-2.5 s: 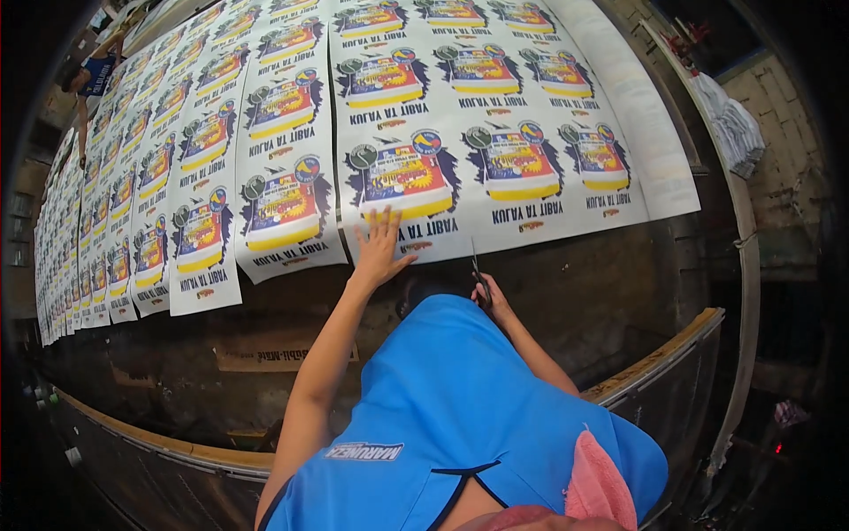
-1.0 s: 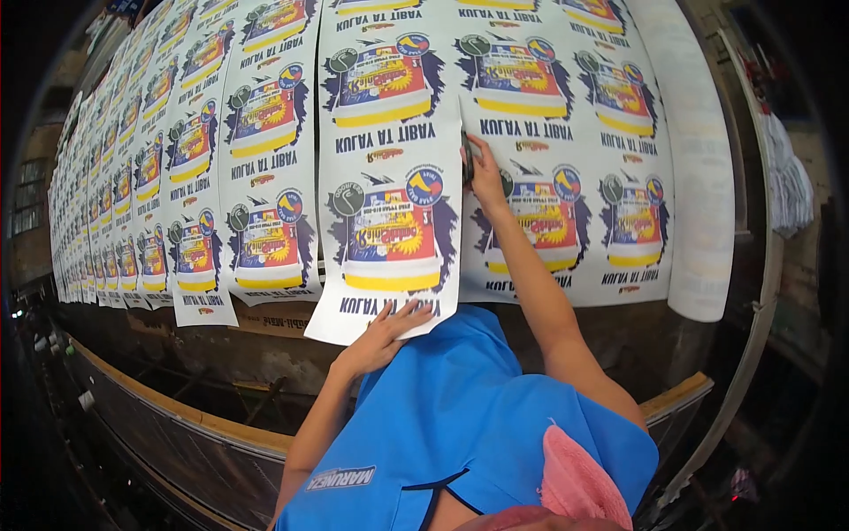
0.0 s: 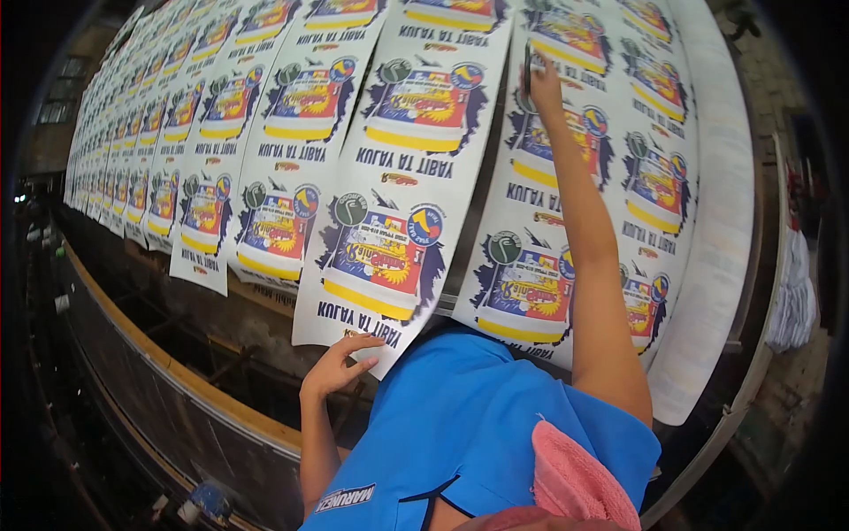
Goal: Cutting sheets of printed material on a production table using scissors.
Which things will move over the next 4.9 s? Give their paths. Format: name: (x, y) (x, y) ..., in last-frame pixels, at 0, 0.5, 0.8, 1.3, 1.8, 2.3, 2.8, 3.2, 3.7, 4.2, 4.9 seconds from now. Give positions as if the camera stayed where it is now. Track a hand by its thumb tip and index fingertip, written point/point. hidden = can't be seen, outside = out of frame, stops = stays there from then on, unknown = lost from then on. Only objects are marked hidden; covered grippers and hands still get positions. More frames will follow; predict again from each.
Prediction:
black-handled scissors: (528, 69) (740, 310) (732, 304) (732, 297) (735, 294) (656, 363) (564, 399) (560, 408) (570, 375) (609, 250) (622, 89)
large roll of printed material: (723, 186) (723, 186) (715, 177) (677, 181) (673, 180) (719, 134) stops
printed sheet strip: (554, 149) (554, 149) (554, 149) (554, 149) (554, 149) (554, 149) (570, 176) (572, 172) (573, 166) (578, 162) (586, 151)
left hand: (377, 363)/(383, 345) (490, 391)/(499, 374) (582, 435)/(598, 422) (636, 387)/(663, 361) (654, 393)/(679, 364) (548, 365)/(545, 359) (525, 367)/(522, 360) (527, 369)/(524, 364) (528, 373)/(524, 368) (520, 379)/(518, 377) (508, 392)/(507, 391)
right hand: (532, 69)/(540, 52) (731, 306)/(745, 311) (725, 309)/(743, 310) (721, 307)/(742, 307) (726, 305)/(743, 303) (651, 367)/(662, 351) (562, 414)/(553, 408) (561, 418)/(547, 413) (571, 371)/(562, 371) (611, 242)/(602, 245) (618, 75)/(617, 87)

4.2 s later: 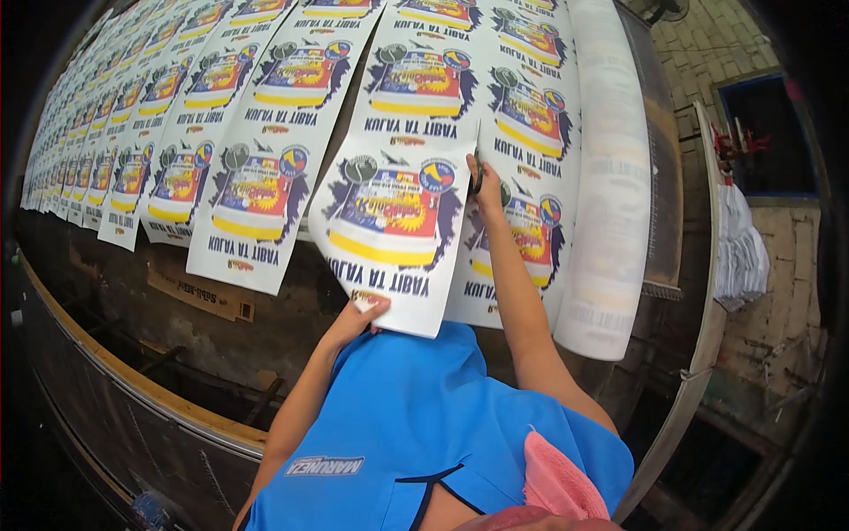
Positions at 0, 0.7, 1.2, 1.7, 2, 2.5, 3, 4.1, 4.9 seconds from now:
black-handled scissors: (475, 173) (489, 46) (489, 34) (502, 21) (519, 92) (546, 172) (550, 194) stops
large roll of printed material: (614, 153) (614, 153) (614, 153) (614, 153) (614, 153) (614, 153) (631, 125) (614, 98) (594, 116)
left hand: (388, 304)/(388, 306) (377, 320)/(379, 324) (375, 321)/(379, 327) (373, 317)/(377, 322) (358, 343)/(359, 349) (331, 340)/(332, 342) (306, 376)/(303, 373) (298, 457)/(279, 466) (314, 454)/(299, 450)
right hand: (470, 158)/(466, 169) (481, 33)/(485, 47) (481, 25)/(483, 38) (504, 14)/(502, 16) (522, 96)/(525, 86) (553, 178)/(552, 167) (623, 211)/(646, 192) (622, 158)/(654, 149) (616, 161)/(647, 146)

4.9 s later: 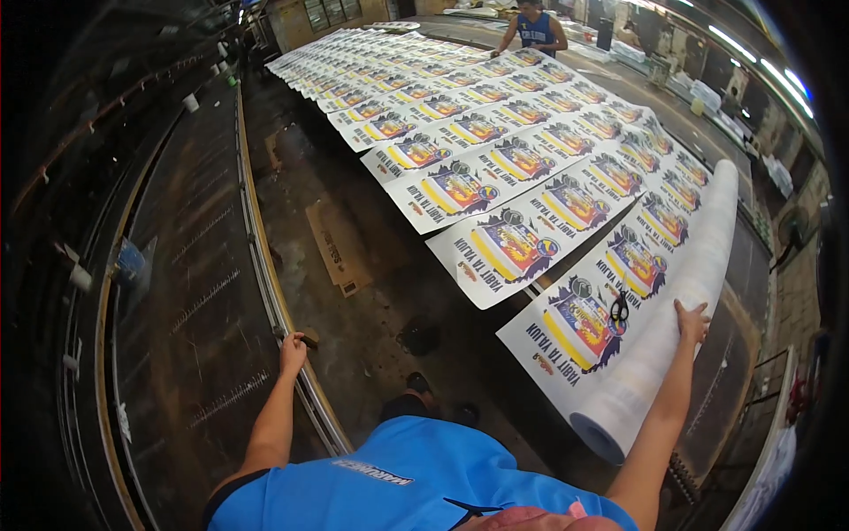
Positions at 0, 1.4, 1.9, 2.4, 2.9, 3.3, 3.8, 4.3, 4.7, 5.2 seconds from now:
left hand: (307, 344)/(301, 334) (301, 354)/(282, 340) stops
right hand: (679, 304)/(709, 304) (674, 320)/(703, 317) stops

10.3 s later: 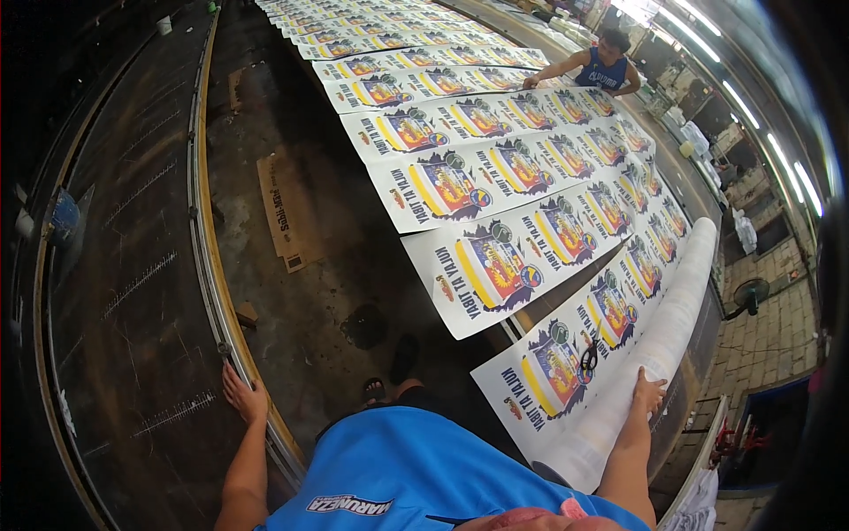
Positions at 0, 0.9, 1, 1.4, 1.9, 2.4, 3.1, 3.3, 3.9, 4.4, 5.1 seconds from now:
left hand: (250, 382)/(225, 363) (249, 380)/(223, 361) (247, 377)/(221, 358) (238, 366)/(212, 345) stops

